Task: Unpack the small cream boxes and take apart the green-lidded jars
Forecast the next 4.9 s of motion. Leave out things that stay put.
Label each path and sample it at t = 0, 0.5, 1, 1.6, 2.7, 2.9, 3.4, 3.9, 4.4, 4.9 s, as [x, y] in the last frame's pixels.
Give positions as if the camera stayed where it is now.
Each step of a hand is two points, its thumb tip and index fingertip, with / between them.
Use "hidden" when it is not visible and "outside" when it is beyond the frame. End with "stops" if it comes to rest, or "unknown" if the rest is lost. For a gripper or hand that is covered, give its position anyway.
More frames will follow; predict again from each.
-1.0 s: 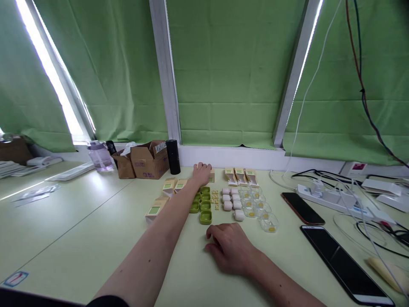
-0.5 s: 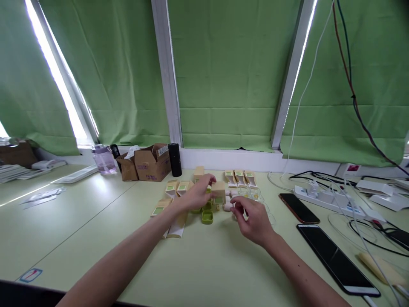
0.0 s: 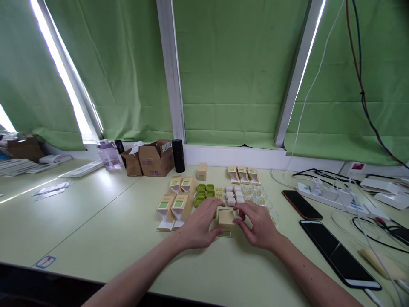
small cream box with green label: [226, 219] [226, 222] [225, 223] [229, 222] [225, 201] [224, 203] [224, 205] [226, 204] stops
left hand: [221, 230]/[225, 210] [210, 220]/[223, 211] [212, 225]/[221, 206] [224, 235]/[223, 214] [223, 211]/[226, 200] [222, 212]/[225, 203] [223, 212]/[226, 204] [219, 211]/[224, 201] [220, 211]/[223, 201] [220, 213]/[223, 193]
right hand: [238, 219]/[235, 212] [239, 226]/[232, 214] [242, 215]/[235, 208] [245, 209]/[240, 201] [233, 209]/[233, 192] [232, 213]/[231, 195] [232, 216]/[231, 196] [237, 210]/[236, 195] [243, 202]/[245, 190] [252, 202]/[241, 190]

